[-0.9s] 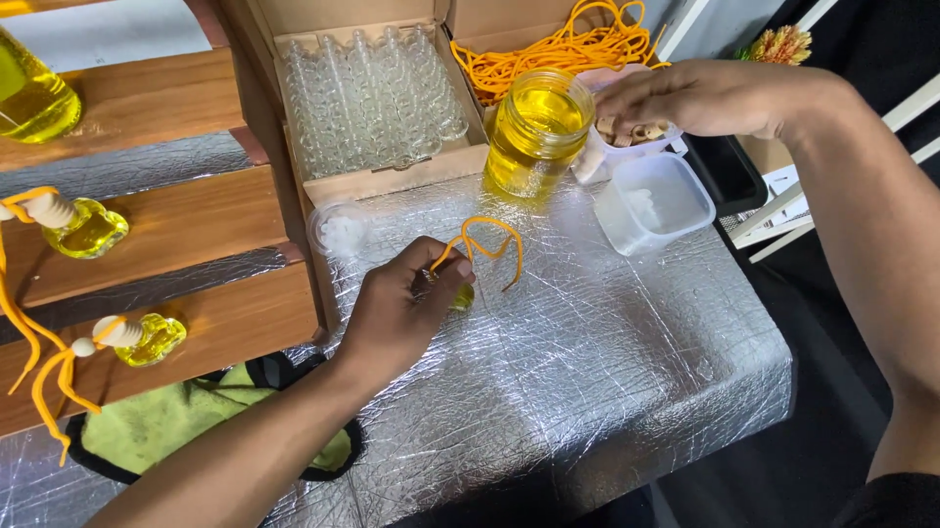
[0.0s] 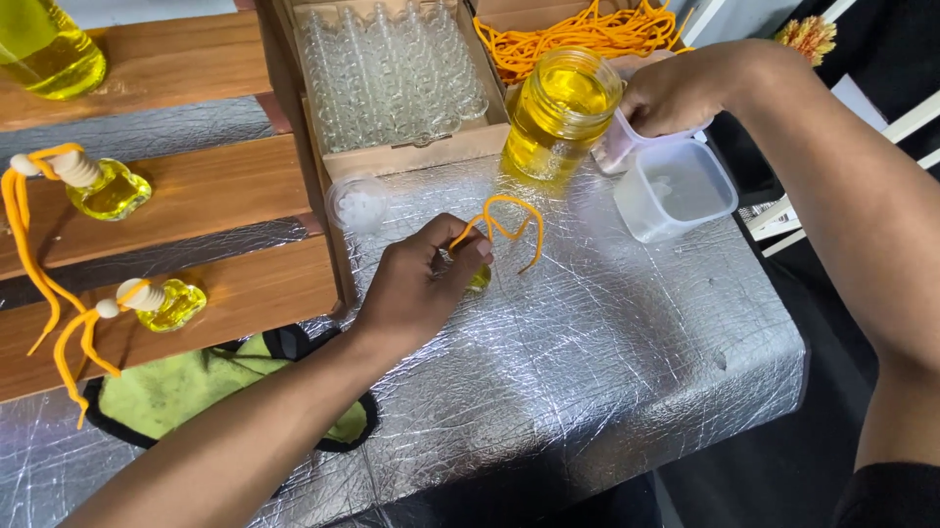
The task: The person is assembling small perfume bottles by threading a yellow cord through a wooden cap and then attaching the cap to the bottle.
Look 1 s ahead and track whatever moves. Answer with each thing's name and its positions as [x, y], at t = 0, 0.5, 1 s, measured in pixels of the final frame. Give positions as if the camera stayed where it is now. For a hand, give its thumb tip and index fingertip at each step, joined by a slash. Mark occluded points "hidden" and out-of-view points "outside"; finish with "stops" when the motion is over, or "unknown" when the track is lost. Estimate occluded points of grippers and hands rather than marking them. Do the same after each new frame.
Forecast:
left hand: [482, 246]/[482, 257] [479, 245]/[471, 259] [456, 234]/[461, 243]
right hand: [617, 155]/[605, 152] [599, 179]/[603, 150] [666, 122]/[669, 120]

